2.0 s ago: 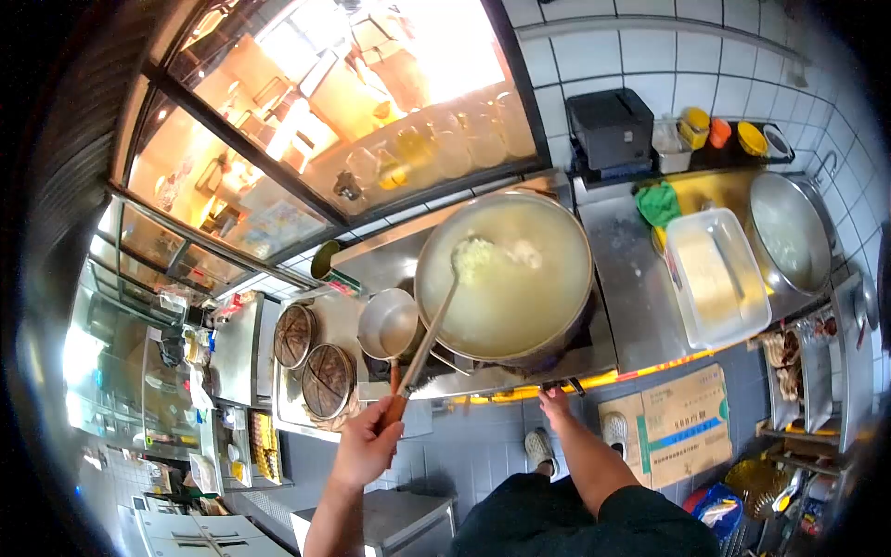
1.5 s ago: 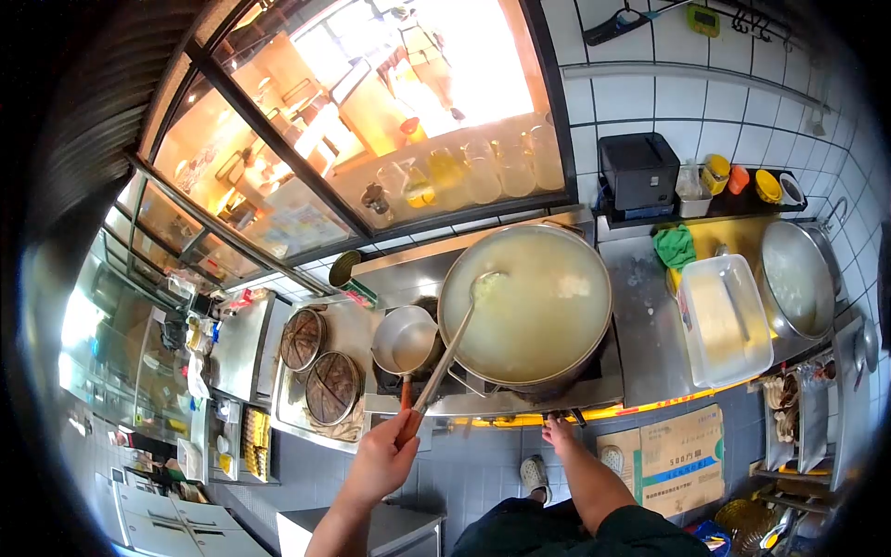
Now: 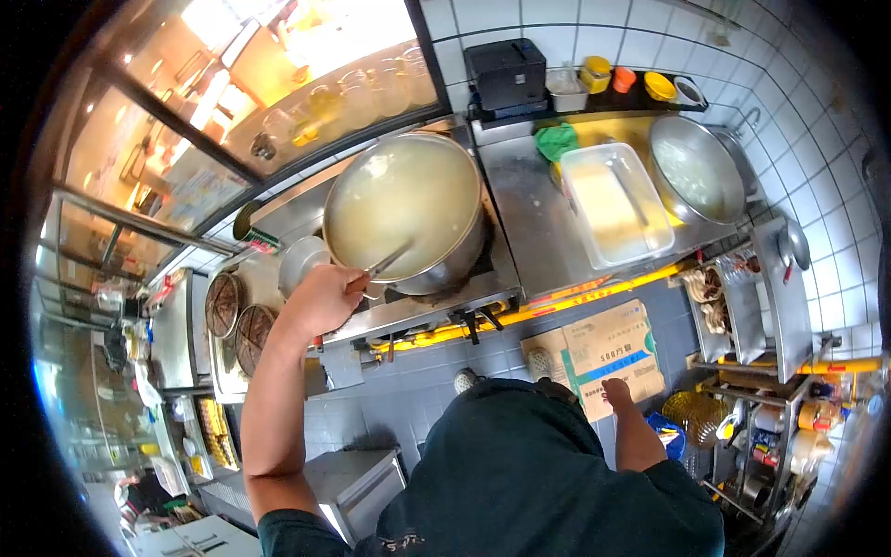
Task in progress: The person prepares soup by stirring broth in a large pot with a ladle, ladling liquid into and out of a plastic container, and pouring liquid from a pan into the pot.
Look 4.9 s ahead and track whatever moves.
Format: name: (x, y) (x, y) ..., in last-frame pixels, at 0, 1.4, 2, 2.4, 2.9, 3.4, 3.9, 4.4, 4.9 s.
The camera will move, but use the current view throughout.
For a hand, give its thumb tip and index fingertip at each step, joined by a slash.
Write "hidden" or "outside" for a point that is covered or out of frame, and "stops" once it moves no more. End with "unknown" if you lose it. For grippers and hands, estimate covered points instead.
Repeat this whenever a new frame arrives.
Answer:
long steel ladle with wooden handle: (387, 260) (384, 229) (360, 270) (338, 244) (355, 248) (362, 273) (375, 266) (337, 267) (319, 266)
left hand: (355, 295)/(363, 281) (364, 252)/(365, 248) (319, 288)/(328, 274) (306, 262)/(304, 261) (340, 287)/(342, 277) (337, 299)/(345, 295) (318, 319)/(335, 308) (295, 336)/(307, 321) (289, 354)/(294, 333)

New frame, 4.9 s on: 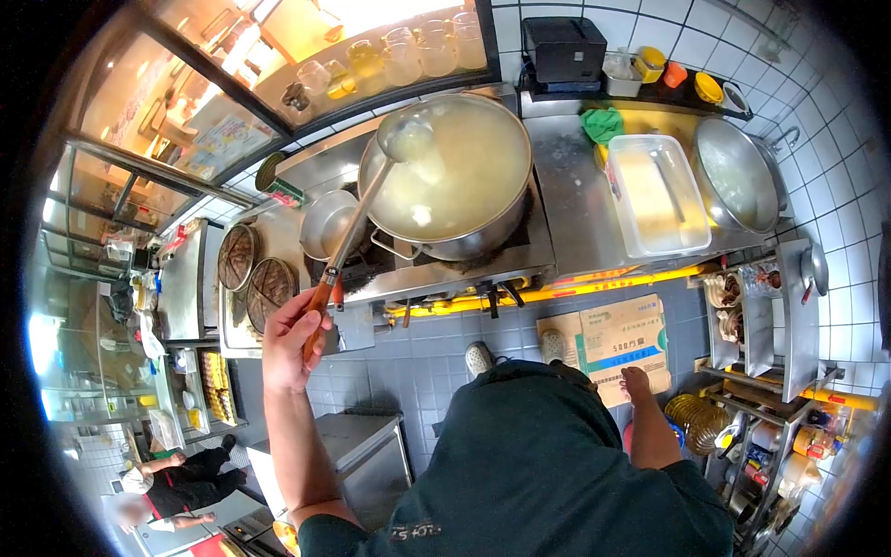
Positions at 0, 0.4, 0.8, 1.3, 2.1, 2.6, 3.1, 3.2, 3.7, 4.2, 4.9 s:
long steel ladle with wooden handle: (359, 217) (356, 211) (364, 209) (373, 218) (376, 220) (424, 188) (424, 189) (423, 189) (413, 171) (422, 169) (402, 178)
left hand: (316, 311)/(322, 289) (320, 319)/(321, 291) (328, 327)/(325, 296) (346, 338)/(339, 308) (354, 336)/(346, 306) (441, 316)/(426, 288) (442, 304)/(417, 278) (439, 303)/(413, 276) (391, 284)/(389, 243) (370, 245)/(380, 209) (372, 217)/(377, 200)
right hand: (621, 368)/(621, 368) (622, 368)/(622, 369) (623, 367)/(623, 368) (625, 368)/(626, 369) (707, 286)/(718, 282) (734, 236)/(732, 237) (719, 276)/(717, 281) (712, 282)/(710, 285) (693, 334)/(698, 330) (692, 358)/(696, 353) (687, 353)/(689, 356)

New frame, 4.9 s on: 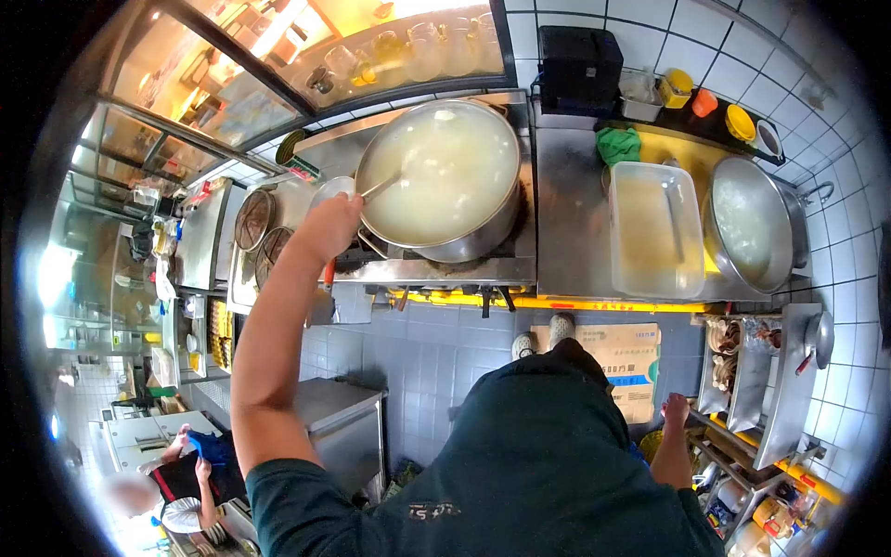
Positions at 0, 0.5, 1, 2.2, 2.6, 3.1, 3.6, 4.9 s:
long steel ladle with wooden handle: (381, 187) (366, 228) (444, 203) (410, 222) (466, 197) (414, 190) (420, 231) (363, 210)
left hand: (349, 220)/(356, 205) (326, 232)/(333, 227) (397, 221)/(406, 215) (352, 236)/(360, 231) (420, 215)/(415, 213) (389, 225)/(392, 223) (391, 256)/(397, 259) (337, 316)/(327, 287)
right hand: (666, 394)/(667, 397) (671, 384)/(669, 384) (674, 387)/(675, 390) (669, 377)/(671, 376) (665, 391)/(672, 387) (673, 370)/(674, 367) (671, 367)/(669, 368) (676, 362)/(676, 362)

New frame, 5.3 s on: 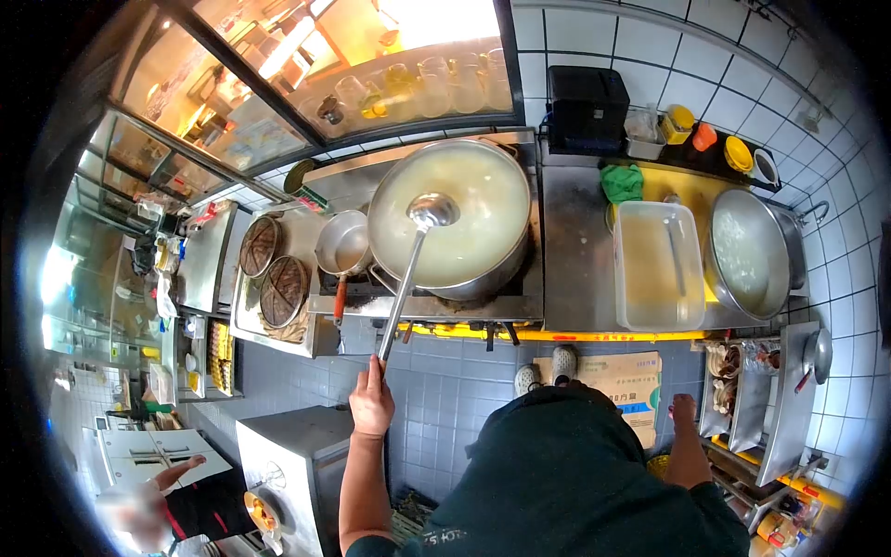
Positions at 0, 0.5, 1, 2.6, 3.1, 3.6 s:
long steel ladle with wooden handle: (406, 281) (394, 287) (394, 258) (334, 261) (345, 255) hidden
left hand: (380, 382)/(372, 355) (352, 373)/(355, 342) (372, 373)/(358, 345) (341, 311)/(336, 321) (342, 323)/(332, 309) (494, 393)/(473, 383)
right hand: (666, 401)/(671, 397) (673, 389)/(672, 390) (670, 396)/(670, 398) (674, 426)/(676, 425) (676, 455)/(678, 455) (718, 440)/(722, 437)

